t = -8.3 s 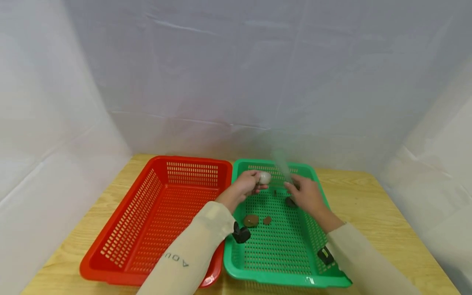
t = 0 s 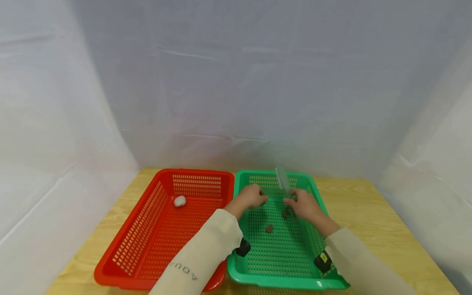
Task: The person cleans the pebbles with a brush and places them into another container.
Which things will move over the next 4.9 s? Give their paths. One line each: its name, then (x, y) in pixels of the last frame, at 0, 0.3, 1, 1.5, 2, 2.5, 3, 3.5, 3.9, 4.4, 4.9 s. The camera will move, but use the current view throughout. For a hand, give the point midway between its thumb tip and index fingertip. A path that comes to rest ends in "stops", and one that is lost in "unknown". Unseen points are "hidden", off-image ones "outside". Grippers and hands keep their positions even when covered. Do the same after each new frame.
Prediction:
gray-green brush: (284, 183) (280, 179) (275, 181) (274, 186) (270, 189) (279, 186) (273, 183) (270, 189) (273, 188) (278, 181) (268, 189)
left hand: (259, 199) (258, 180) (259, 182) (258, 184) (258, 187) (256, 183) (256, 183) (257, 186) (256, 183) (256, 183) (257, 188)
right hand: (278, 197) (274, 192) (270, 195) (270, 199) (269, 200) (275, 198) (272, 192) (268, 200) (271, 199) (274, 191) (267, 198)

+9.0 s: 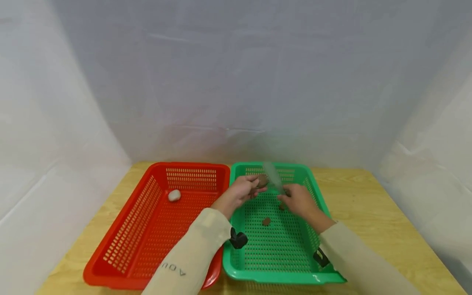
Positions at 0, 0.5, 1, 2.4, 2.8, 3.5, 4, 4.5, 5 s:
gray-green brush: (274, 178) (268, 177) (267, 181) (265, 181) (268, 181) (269, 179) (276, 175) (265, 178) (269, 179)

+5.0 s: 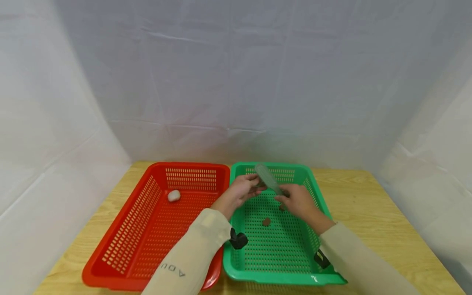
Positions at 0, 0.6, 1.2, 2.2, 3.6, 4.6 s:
gray-green brush: (269, 179) (278, 175) (263, 180) (279, 175) (275, 177) (266, 179)

